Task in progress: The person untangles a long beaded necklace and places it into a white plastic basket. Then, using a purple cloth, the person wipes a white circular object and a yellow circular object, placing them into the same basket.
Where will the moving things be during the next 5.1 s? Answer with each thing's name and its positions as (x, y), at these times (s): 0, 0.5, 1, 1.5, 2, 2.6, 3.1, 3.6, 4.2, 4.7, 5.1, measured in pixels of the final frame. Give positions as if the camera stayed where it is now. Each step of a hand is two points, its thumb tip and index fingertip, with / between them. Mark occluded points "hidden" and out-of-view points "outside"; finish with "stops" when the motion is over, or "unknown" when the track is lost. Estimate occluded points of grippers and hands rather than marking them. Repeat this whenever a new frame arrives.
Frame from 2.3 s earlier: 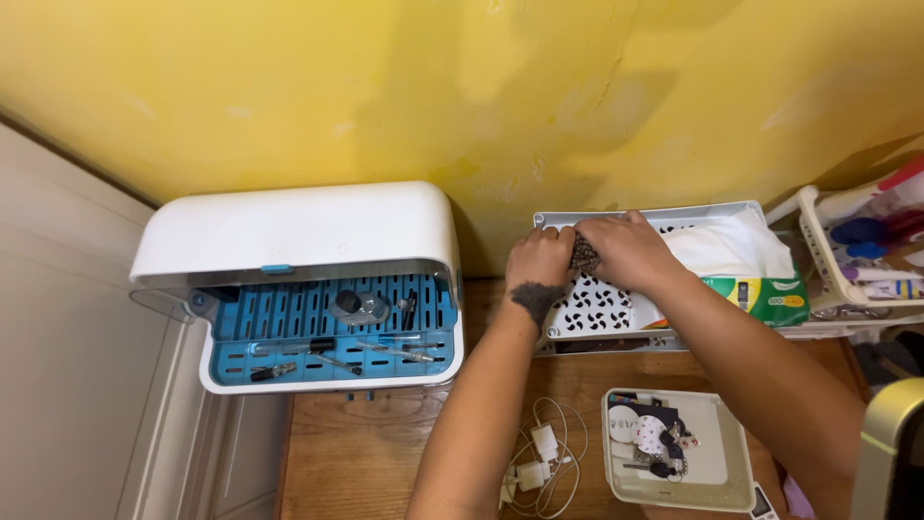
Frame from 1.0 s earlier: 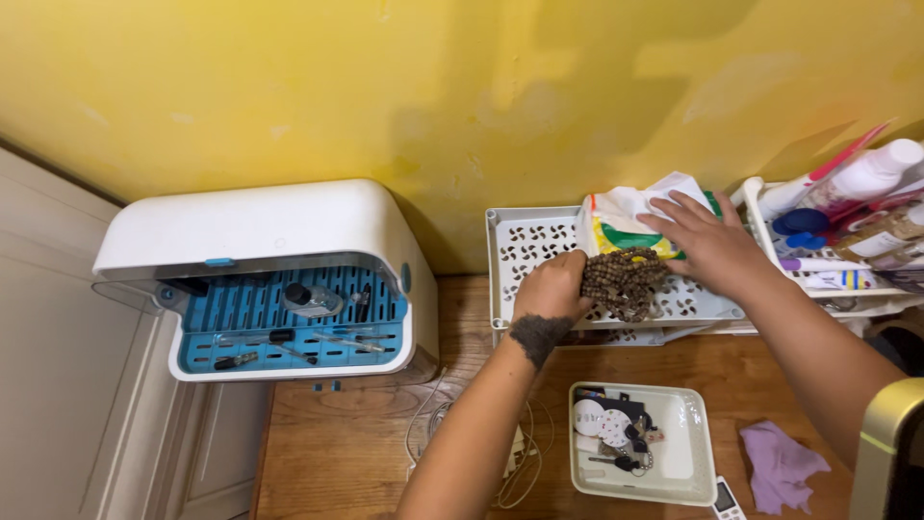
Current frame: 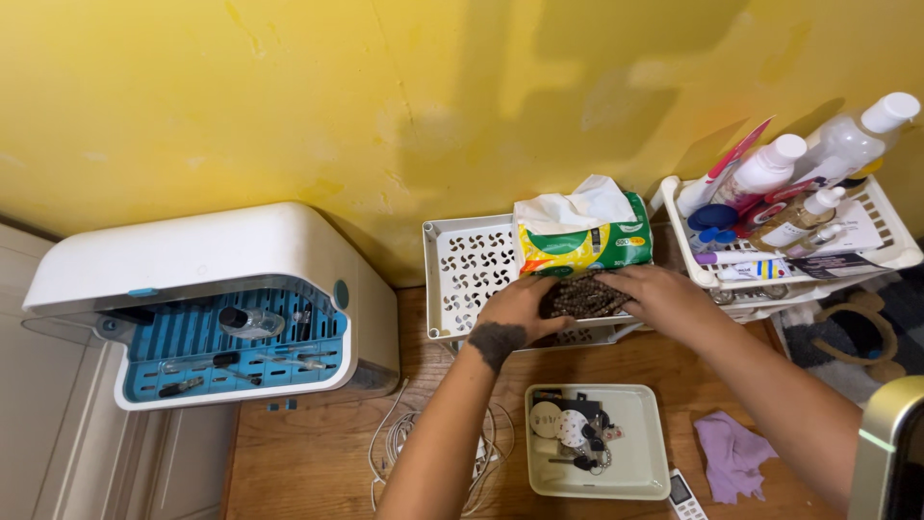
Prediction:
purple cloth: (732, 455) (732, 455) (732, 455) (732, 455) (732, 455) (732, 455) (732, 455) (732, 455) (732, 455) (732, 455) (720, 429)
round jar with dotted white lid: (573, 428) (573, 428) (573, 428) (573, 428) (573, 428) (573, 428) (573, 428) (579, 414) (586, 400) (648, 403) (658, 392)
left hand: (570, 324)/(556, 281) (563, 311)/(562, 288) (527, 278)/(497, 246) (538, 283)/(500, 235) (550, 294)/(509, 234) (548, 312)/(522, 251) (572, 411)/(571, 398) (564, 429)/(560, 399) (579, 395)/(578, 387) (633, 397)/(627, 387) (642, 389)/(636, 380)
right hand: (630, 307)/(602, 277) (641, 312)/(635, 302) (589, 295)/(615, 228) (588, 292)/(619, 225) (584, 290)/(613, 223) (606, 294)/(628, 258) (629, 415)/(634, 396) (641, 443)/(643, 426) (632, 415)/(634, 400) (664, 404)/(660, 391) (709, 437)/(702, 409)

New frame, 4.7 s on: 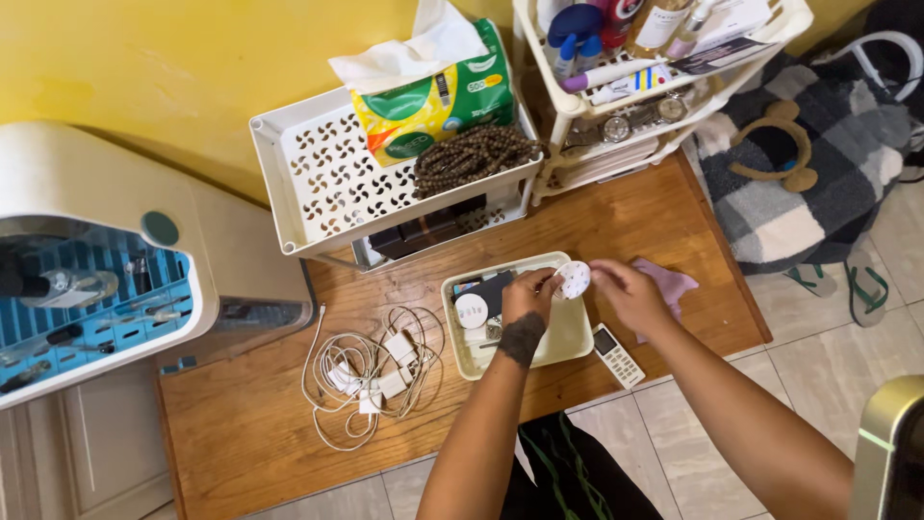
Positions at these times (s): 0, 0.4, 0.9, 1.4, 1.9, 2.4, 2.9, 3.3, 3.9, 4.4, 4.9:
purple cloth: (667, 285) (648, 288) (547, 246) (428, 241) (373, 200) (330, 250) (335, 256) (361, 236) (363, 233) (338, 240) (317, 258)
round jar with dotted white lid: (573, 279) (580, 264) (517, 225) (412, 222) (386, 205) (381, 206) stops
left hand: (559, 277)/(553, 268) (565, 265)/(560, 258) (506, 228)/(506, 217) (436, 252)/(405, 182) (407, 232)/(380, 180) (410, 232)/(384, 188) (407, 232)/(382, 184) (405, 229)/(379, 183) stops
right hand: (594, 277)/(591, 265) (649, 301)/(639, 274) (540, 224)/(541, 188) (444, 207)/(440, 172) (436, 204)/(429, 161) (396, 236)/(383, 195) (398, 239)/(376, 206) (407, 210)/(397, 173) (399, 206)/(393, 169) (381, 211)/(370, 171) (376, 236)/(358, 196)

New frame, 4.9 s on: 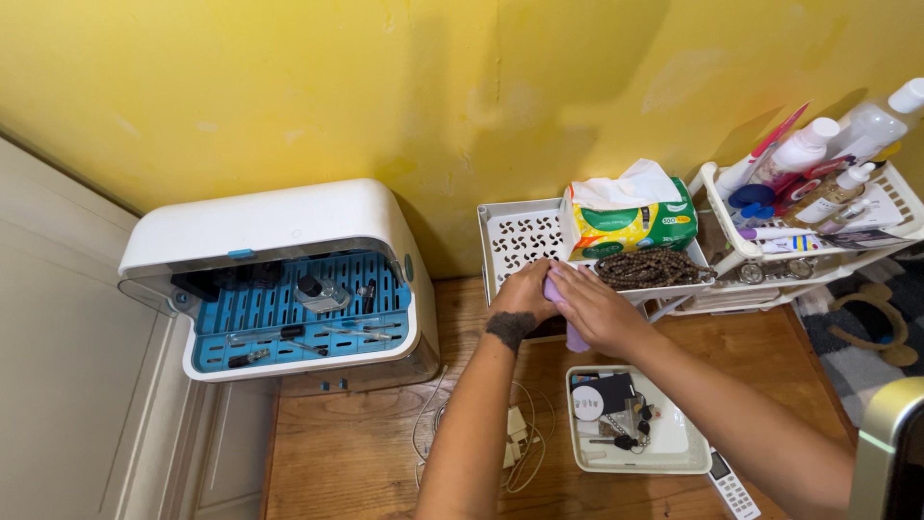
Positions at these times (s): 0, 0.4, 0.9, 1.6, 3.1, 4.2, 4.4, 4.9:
purple cloth: (564, 309) (595, 316) (589, 315) (567, 301) (631, 276) (690, 307) (703, 356) (679, 387)
round jar with dotted white lid: (560, 285) (564, 282) (563, 284) hidden (543, 234) (544, 225) stops
left hand: (568, 303)/(554, 267) (572, 307)/(553, 269) (570, 309)/(556, 272) (570, 306)/(554, 264) (554, 257)/(523, 226) (637, 319)/(649, 297) (636, 362)/(646, 345) (590, 398)/(590, 394)
right hand: (563, 305)/(553, 273) (593, 307)/(582, 278) (587, 308)/(572, 280) (566, 303)/(556, 271) (626, 254)/(625, 232) (707, 303)/(721, 269) (715, 353)/(715, 325) (691, 402)/(683, 380)

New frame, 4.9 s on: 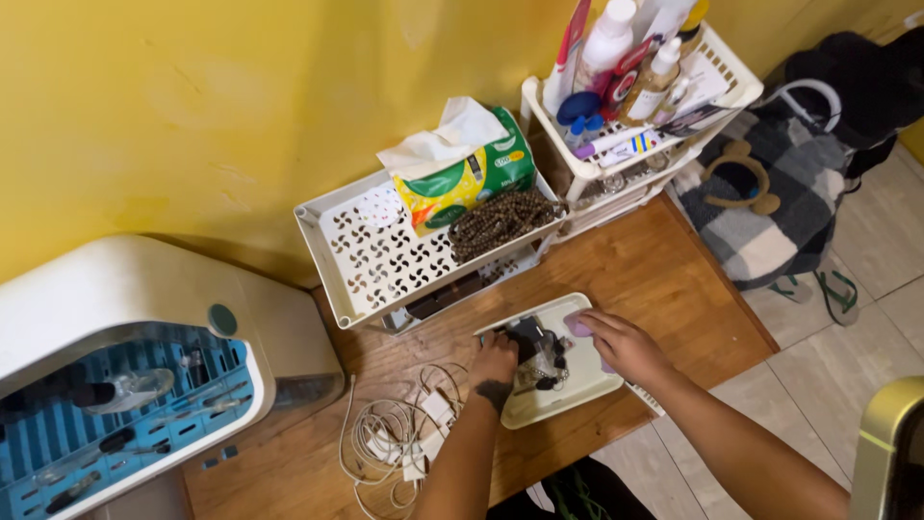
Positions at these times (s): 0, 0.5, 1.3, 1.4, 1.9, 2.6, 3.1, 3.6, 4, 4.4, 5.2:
purple cloth: (580, 325) (581, 324) (530, 317) (519, 321) (468, 320) (413, 265) (361, 306) (373, 299) (361, 298) (375, 292) (357, 288)
round jar with white lettered lid: hidden hidden (496, 307) (479, 312) (402, 313) (375, 296) (364, 299) (374, 294) (373, 296) stops
left hand: (510, 355)/(510, 350) (504, 351)/(500, 340) (487, 306)/(478, 298) (470, 310)/(462, 303) (410, 346)/(378, 288) (394, 314)/(348, 271) (393, 315)/(358, 276) (402, 319)/(367, 276) (400, 321)/(365, 277) (397, 317)/(363, 274) (406, 316)/(366, 275)
right hand: (594, 336)/(582, 316) (582, 335)/(570, 317) (516, 303)/(512, 291) (495, 302)/(492, 291) (427, 287)/(427, 292) (414, 239)/(418, 207) (371, 321)/(352, 300) (388, 312)/(368, 298) (374, 310)/(354, 298) (373, 331)/(355, 317) (375, 320)/(352, 306)

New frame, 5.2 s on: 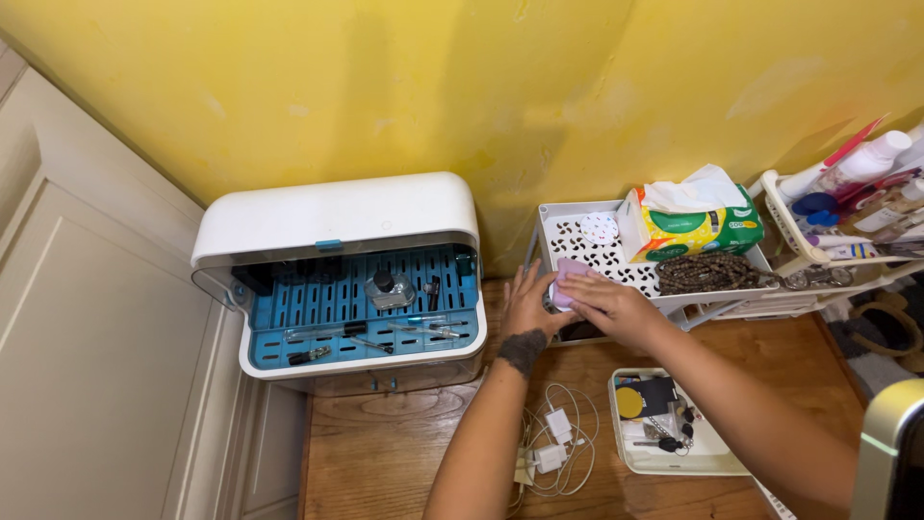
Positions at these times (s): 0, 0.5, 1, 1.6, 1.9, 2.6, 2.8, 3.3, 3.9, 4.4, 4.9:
purple cloth: (572, 277) (579, 280) (599, 280) (605, 280) (575, 273) (574, 272) (588, 291) (595, 292) (603, 297) (658, 314) (677, 299)
round jar with white lettered lid: (556, 296) (553, 298) (558, 294) (564, 293) (552, 297) (554, 296) (568, 292) (564, 286) (564, 290) (621, 267) (611, 251)
left hand: (583, 318)/(557, 275) (575, 319)/(558, 275) (578, 319)/(560, 275) (584, 319)/(562, 275) (581, 316)/(554, 275) (583, 317)/(556, 277) (584, 321)/(559, 277) (577, 310)/(576, 291) (577, 312)/(572, 291) (632, 302)/(624, 265) (616, 271)/(601, 231)
right hand: (576, 308)/(562, 290) (577, 315)/(561, 299) (587, 319)/(571, 301) (596, 320)/(582, 300) (573, 309)/(557, 294) (575, 307)/(559, 292) (595, 303)/(583, 280) (601, 313)/(592, 285) (612, 303)/(598, 291) (635, 268)/(629, 277) (654, 257)/(645, 257)

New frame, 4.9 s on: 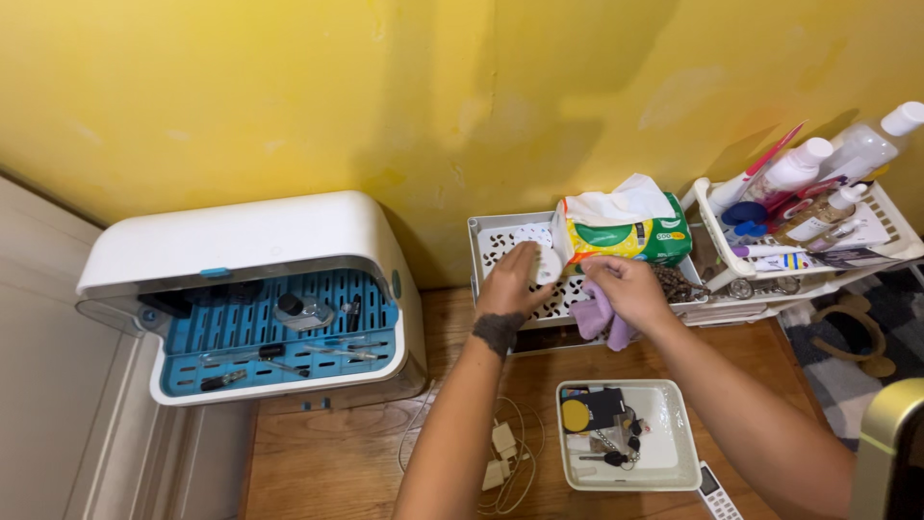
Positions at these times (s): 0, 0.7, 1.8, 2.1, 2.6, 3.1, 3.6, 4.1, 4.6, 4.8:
purple cloth: (599, 318) (611, 309) (723, 418) (719, 402) (727, 437) stops
round jar with white lettered lid: (544, 264) (531, 241) stops
round jar with yellow lid: (575, 415) (575, 415) hidden hidden hidden (630, 358) (578, 322) (571, 293) (565, 297) (563, 300)
left hand: (550, 284)/(534, 244) (536, 262)/(526, 240) (583, 409)/(589, 398) (581, 408)/(582, 405) (586, 400)/(579, 397) (631, 351)/(631, 335) (582, 353)/(571, 305) (582, 311)/(565, 271) (584, 314)/(564, 279) (583, 315)/(562, 281)
right hand: (590, 268)/(584, 268) (603, 277)/(594, 276) (721, 423)/(725, 402) (708, 419)/(714, 393) (704, 416)/(710, 389) (652, 360)/(645, 345) (591, 318)/(581, 316) (685, 342)/(671, 334) (700, 426)/(707, 399) (696, 399)/(695, 380)

